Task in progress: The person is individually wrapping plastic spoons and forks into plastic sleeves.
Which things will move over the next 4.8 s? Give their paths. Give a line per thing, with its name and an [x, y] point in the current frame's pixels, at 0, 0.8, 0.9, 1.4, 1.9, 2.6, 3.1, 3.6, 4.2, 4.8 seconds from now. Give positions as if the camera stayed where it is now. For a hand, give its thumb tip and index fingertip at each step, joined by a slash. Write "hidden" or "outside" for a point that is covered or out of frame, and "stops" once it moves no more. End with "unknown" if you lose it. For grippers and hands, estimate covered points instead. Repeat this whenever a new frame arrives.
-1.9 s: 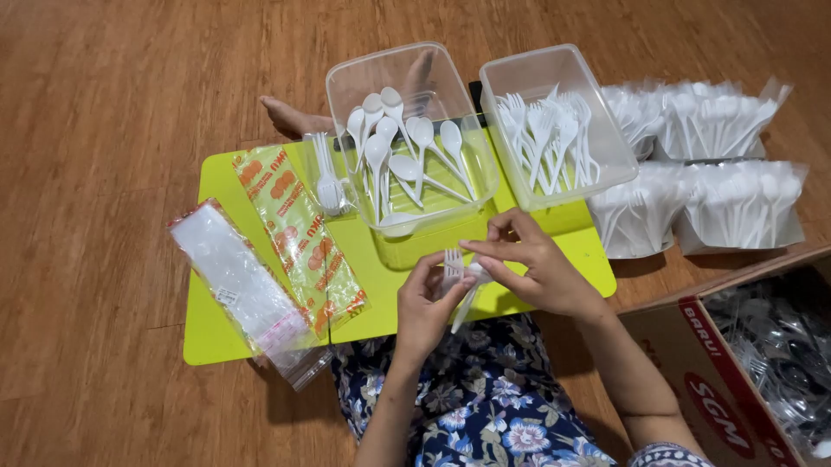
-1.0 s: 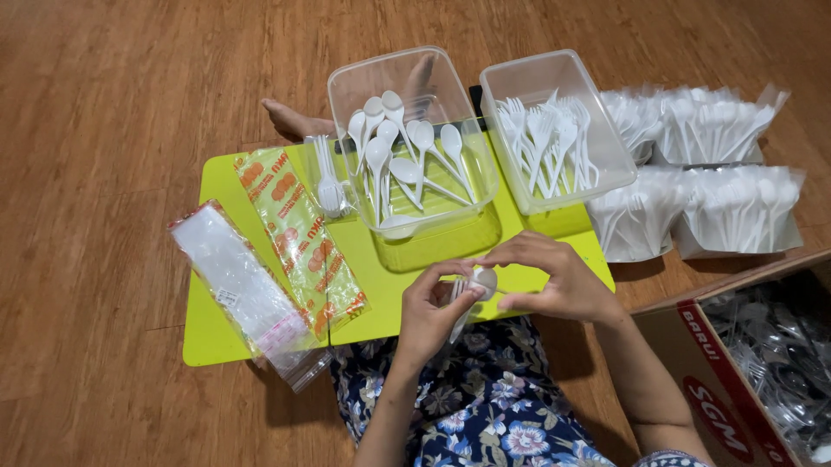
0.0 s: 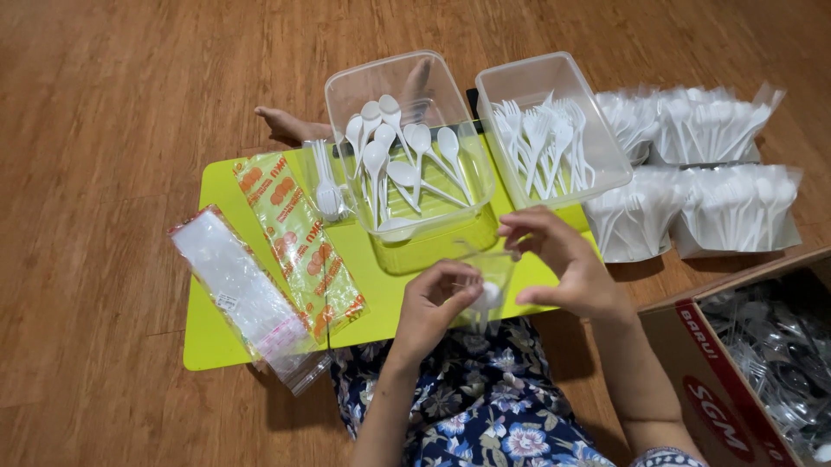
clear sleeve with white spoon and fork: [483, 296] [466, 295] [472, 290] [467, 280] [488, 274] [486, 302] [506, 307] [491, 312] stops
left hand: [482, 292]/[478, 276] [463, 275]/[459, 266] [473, 288]/[461, 258] [474, 294]/[464, 280] [487, 302]/[492, 281] [499, 294]/[489, 268] [482, 272]/[488, 262] [476, 273]/[468, 245] [477, 281]/[473, 245] [478, 311]/[463, 261]
right hand: [508, 304]/[500, 218] [472, 303]/[473, 266] [477, 293]/[478, 262] [472, 317]/[473, 267] [492, 293]/[489, 276] [496, 291]/[499, 272] [503, 268]/[502, 276] [494, 276]/[499, 234] [488, 286]/[482, 267] [485, 302]/[478, 268]

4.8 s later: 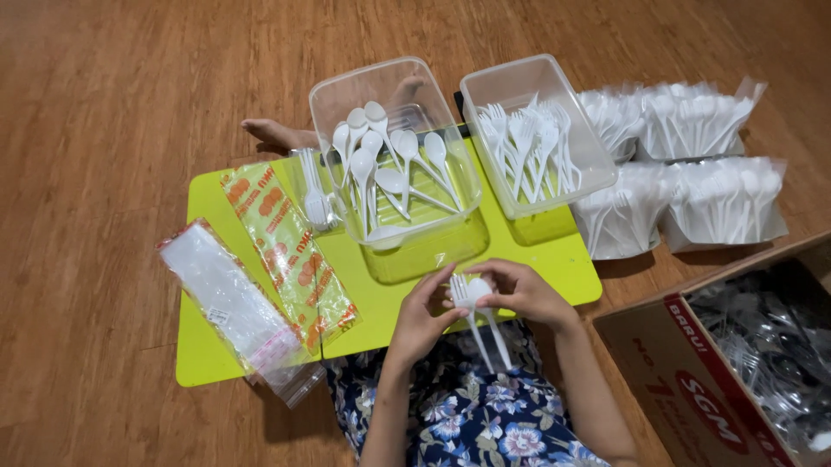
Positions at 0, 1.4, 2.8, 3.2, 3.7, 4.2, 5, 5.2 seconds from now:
clear sleeve with white spoon and fork: [479, 318] [457, 323] [377, 341] [371, 325] [192, 223] [210, 215] [224, 249] [224, 249]
left hand: [470, 316]/[453, 267] [459, 327]/[453, 305] [410, 331]/[414, 311] [377, 333]/[375, 324] [240, 236]/[212, 196] [249, 225]/[236, 193] [292, 274]/[295, 244] [329, 346]/[331, 328]
right hand: [476, 308]/[469, 273] [474, 313]/[480, 305] [418, 325]/[391, 281] [441, 298]/[447, 258] [411, 310]/[400, 285] [408, 320]/[399, 297] [384, 333]/[377, 313] [352, 366]/[332, 341]

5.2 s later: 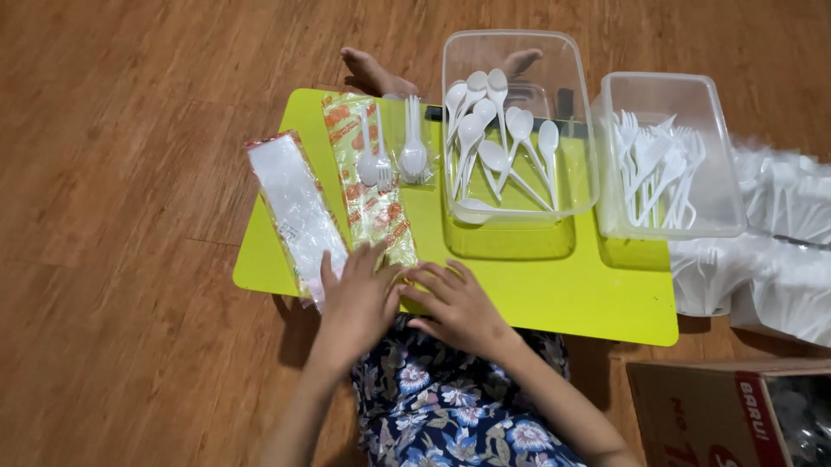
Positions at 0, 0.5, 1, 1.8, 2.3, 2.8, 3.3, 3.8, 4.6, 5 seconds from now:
clear plastic sleeve: hidden hidden hidden hidden hidden hidden hidden hidden [556, 342] [549, 315]
left hand: [395, 288]/[398, 272] [401, 321]/[395, 281] [401, 310]/[401, 293] [405, 298]/[404, 284] [403, 300]/[407, 285] [357, 291]/[359, 268] [326, 320]/[343, 289] [353, 310]/[351, 291] [356, 333]/[357, 281] [567, 297]/[570, 266]
right hand: [407, 315]/[400, 284] [403, 311]/[400, 289] [411, 299]/[414, 290] [424, 295]/[412, 285] [407, 303]/[409, 281] [376, 322]/[370, 315] [358, 312]/[347, 296] [360, 315]/[355, 310] [646, 280]/[658, 241] [573, 263]/[564, 227]

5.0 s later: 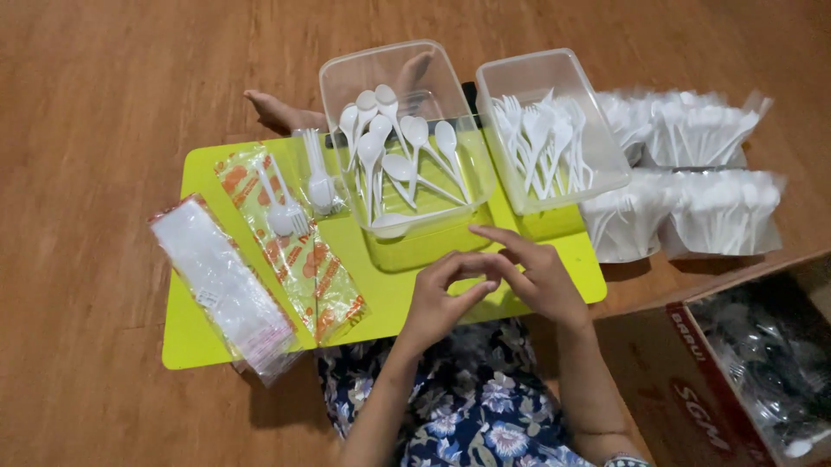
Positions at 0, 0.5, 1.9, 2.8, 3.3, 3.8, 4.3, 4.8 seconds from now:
white plastic fork: hidden hidden [604, 180] [568, 234] [567, 233] [559, 235] [535, 243] [544, 243]
white plastic fork: hidden hidden [608, 177] [571, 232] [570, 230] [562, 232] [537, 241] [631, 214]
left hand: [498, 289]/[493, 259] [493, 265]/[485, 258] [488, 263]/[482, 258] [507, 279]/[501, 265] [511, 281]/[504, 271] [511, 276]/[503, 264] [502, 269]/[496, 260] [512, 283]/[506, 268]
right hand: [490, 257]/[474, 225] [522, 151]/[525, 117] [614, 177]/[623, 160] [582, 228]/[575, 205] [581, 227]/[568, 201] [563, 232]/[553, 209] [535, 247]/[531, 218] [632, 217]/[636, 208]

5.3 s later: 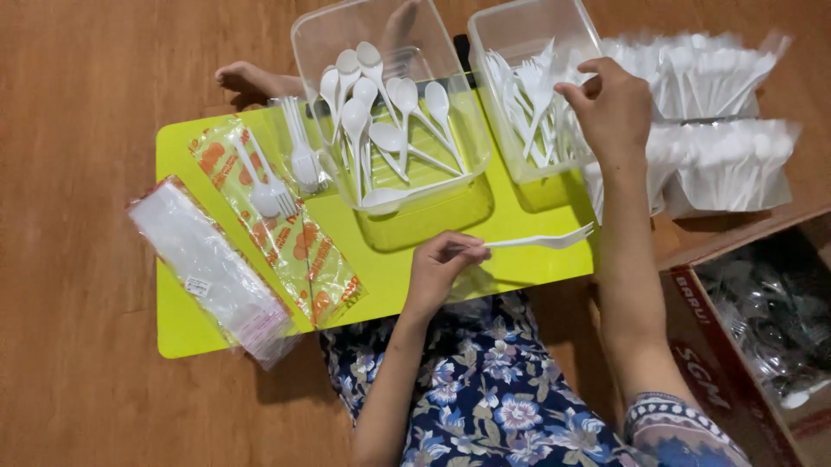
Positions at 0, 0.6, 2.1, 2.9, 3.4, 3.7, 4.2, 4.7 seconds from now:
clear plastic sleeve: [461, 288] [444, 297] [473, 302] [473, 300] stops
white plastic fork: [535, 240] [435, 228] [525, 223] [532, 234] [547, 222] [559, 218] [534, 233] [511, 248]
white plastic fork: [597, 162] [557, 136] stops
white plastic spoon: [445, 122] [446, 130] [530, 205] [531, 211] [540, 203] [550, 200] [523, 213] [492, 234]
left hand: [478, 253]/[478, 246] [418, 249]/[418, 250] [495, 265]/[477, 237] [496, 273]/[487, 237] [493, 269]/[486, 255] [496, 268]/[488, 253] [492, 268]/[484, 253] [492, 264]/[486, 245]
right hand: [560, 90]/[583, 71] [433, 134]/[448, 96] [531, 218]/[527, 207] [538, 225]/[565, 193] [553, 207]/[576, 183] [562, 208]/[587, 179] [528, 225]/[540, 194] [522, 231]/[529, 188]

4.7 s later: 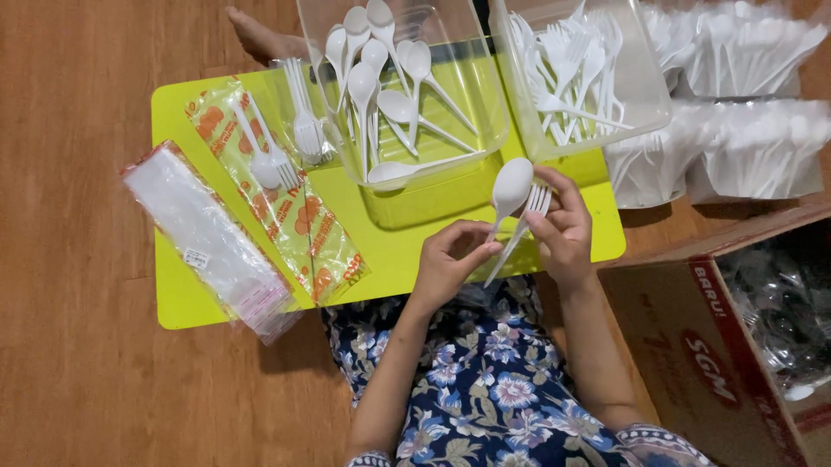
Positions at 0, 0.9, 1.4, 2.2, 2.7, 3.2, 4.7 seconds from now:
clear plastic sleeve: [480, 283] [484, 275] [502, 281] [496, 241] [486, 248] [484, 254] [500, 193]
white plastic fork: [519, 233] [494, 264] [507, 281] [504, 244] [496, 248] [491, 255] [507, 193]
white plastic spoon: [500, 218] [478, 251] [496, 278] [492, 240] [482, 246] [477, 251] [491, 187]
left hand: [498, 249]/[492, 229] [493, 244]/[468, 194] [507, 269]/[502, 259] [479, 223]/[470, 192] [468, 209]/[472, 200] [470, 208]/[476, 203] [486, 235]/[480, 223]
right hand: [532, 216]/[542, 170] [494, 244]/[500, 214] [513, 268]/[519, 241] [530, 227]/[557, 147] [500, 211]/[497, 204] [511, 216]/[522, 180] [487, 253]/[525, 167]

